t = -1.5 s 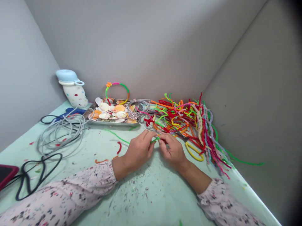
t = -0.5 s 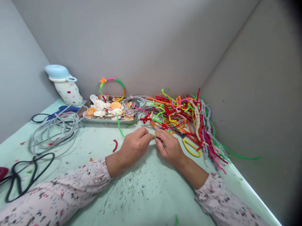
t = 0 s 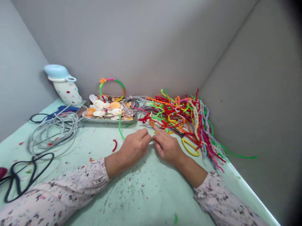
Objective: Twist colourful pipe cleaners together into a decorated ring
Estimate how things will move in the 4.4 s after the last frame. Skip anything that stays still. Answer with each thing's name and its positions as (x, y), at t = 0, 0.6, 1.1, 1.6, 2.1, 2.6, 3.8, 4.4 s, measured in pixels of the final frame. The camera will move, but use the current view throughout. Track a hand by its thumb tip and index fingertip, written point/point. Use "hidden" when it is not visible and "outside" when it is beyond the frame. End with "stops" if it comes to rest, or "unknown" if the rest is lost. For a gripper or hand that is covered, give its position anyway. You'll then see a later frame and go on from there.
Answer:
green pipe cleaner: (122, 136) (122, 137) (121, 137) (132, 123) (133, 126) (130, 125) (142, 125) (145, 123)
left hand: (149, 140)/(148, 143) (148, 140)/(148, 142) (149, 139)/(149, 140) (151, 139)/(154, 135) (151, 138)/(152, 138) (152, 138)/(150, 143) (150, 135)/(149, 138) (151, 137)/(154, 136)
right hand: (156, 142)/(152, 141) (156, 142)/(152, 141) (156, 142)/(151, 140) (162, 137)/(158, 134) (158, 140)/(153, 138) (157, 141)/(153, 140) (157, 141)/(153, 138) (157, 140)/(153, 137)

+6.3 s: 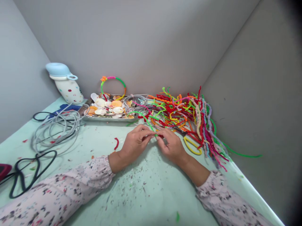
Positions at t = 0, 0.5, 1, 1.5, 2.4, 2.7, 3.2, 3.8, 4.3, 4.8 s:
thin grey cable: (144, 122) (144, 123) (143, 123) (143, 123) (143, 123) (143, 123) (143, 123) (143, 123) (143, 123) (150, 127)
left hand: (152, 136)/(157, 133) (152, 135)/(155, 135) (151, 135)/(154, 136) (151, 135)/(154, 136) (151, 136)/(154, 136) (151, 136)/(153, 138) (150, 137)/(153, 139) (150, 137)/(153, 139) (151, 137)/(153, 138) (150, 134)/(152, 129)

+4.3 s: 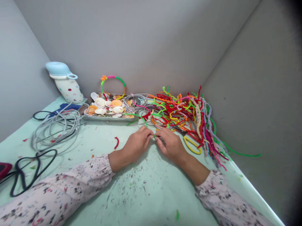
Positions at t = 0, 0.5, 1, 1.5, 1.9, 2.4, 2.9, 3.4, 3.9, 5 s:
green pipe cleaner: (143, 119) (143, 118) (147, 118) (126, 139) (127, 137) (132, 135) (136, 127) (137, 155) (127, 144) (136, 122)
thin grey cable: (143, 122) (150, 126) (150, 125) (144, 124) (144, 125) (154, 120) (155, 122) (151, 125) (149, 125) (144, 125)
left hand: (151, 136)/(153, 137) (151, 133)/(153, 128) (154, 135)/(157, 135) (155, 135)/(153, 139) (155, 135)/(154, 138) (157, 141)/(158, 137) (152, 136)/(157, 131) (153, 136)/(156, 130) (153, 135)/(155, 133) (155, 136)/(153, 139)
right hand: (157, 139)/(154, 137) (159, 136)/(156, 134) (161, 135)/(159, 132) (160, 137)/(157, 134) (159, 137)/(155, 135) (165, 132)/(162, 129) (166, 133)/(165, 130) (160, 136)/(157, 133) (159, 137)/(156, 134) (159, 139)/(155, 138)

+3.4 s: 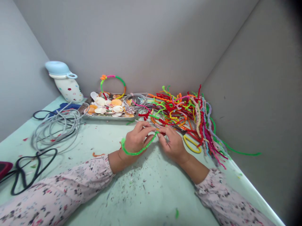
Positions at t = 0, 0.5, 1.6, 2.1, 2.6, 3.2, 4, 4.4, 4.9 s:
green pipe cleaner: (136, 154) (127, 143) (136, 121) (139, 119) (143, 121) (144, 121) (148, 120) stops
thin grey cable: (151, 124) (149, 125) (144, 124) (142, 124) (139, 125) (139, 126) (146, 128) (140, 123) (140, 123)
left hand: (152, 135)/(155, 129) (152, 135)/(155, 132) (154, 135)/(153, 138) (154, 134)/(151, 140) (153, 134)/(150, 140) (153, 135)/(151, 139) (152, 135)/(153, 131) (152, 135)/(156, 134) (152, 135)/(157, 132)
right hand: (159, 135)/(157, 133) (159, 136)/(156, 134) (159, 138)/(155, 137) (158, 138)/(155, 137) (158, 139)/(153, 138) (157, 140)/(153, 137) (158, 137)/(154, 135) stops

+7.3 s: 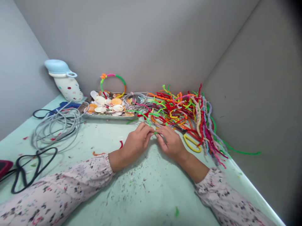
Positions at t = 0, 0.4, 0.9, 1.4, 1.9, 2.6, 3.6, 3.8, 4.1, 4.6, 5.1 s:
green pipe cleaner: (144, 117) (142, 117) (141, 116) (139, 117) (131, 129) (125, 136) (143, 118) (142, 142) (137, 149) (139, 146) (136, 130)
thin grey cable: (138, 124) (138, 125) (137, 124) (138, 122) (141, 121) (143, 121) (152, 119) (154, 119) (149, 121) (145, 121) (145, 122)
left hand: (152, 134)/(154, 133) (151, 133)/(154, 135) (151, 133)/(155, 134) (151, 133)/(154, 133) (151, 133)/(154, 136) (151, 131)/(152, 136) (149, 131)/(153, 125) (149, 132)/(157, 125) (150, 132)/(156, 126) (153, 133)/(155, 132) (153, 135)/(155, 134)
right hand: (158, 136)/(153, 134) (158, 136)/(153, 134) (158, 136)/(153, 133) (157, 135)/(153, 133) (158, 135)/(152, 133) (158, 135)/(152, 132) (166, 130)/(162, 126) (166, 130)/(163, 127) (161, 133)/(157, 131) (159, 135)/(155, 133) (159, 136)/(153, 134)

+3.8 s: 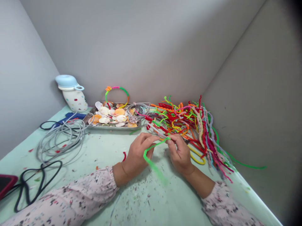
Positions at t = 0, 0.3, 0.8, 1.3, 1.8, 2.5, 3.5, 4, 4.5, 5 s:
green pipe cleaner: (146, 154) (142, 162) (143, 159) (140, 142) (139, 134) (147, 128) (150, 131) (150, 132) (155, 131) (154, 131)
thin grey cable: (157, 131) (153, 133) (148, 133) (148, 134) (148, 134) (142, 137) (141, 138) (141, 137) (145, 134) (147, 134)
left hand: (153, 144)/(161, 137) (154, 145)/(160, 138) (157, 146)/(159, 144) (157, 147)/(159, 146) (157, 146)/(158, 146) (157, 147)/(154, 149) (157, 146)/(154, 151) (157, 145)/(154, 150) (156, 147)/(157, 144) (157, 146)/(160, 144)
right hand: (170, 142)/(166, 139) (164, 145)/(161, 143) (163, 147)/(158, 145) (162, 148)/(157, 146) (162, 148)/(157, 146) (161, 149)/(157, 148) (161, 150)/(157, 149) (161, 151)/(156, 149) (162, 147)/(159, 145) (162, 148)/(158, 145)

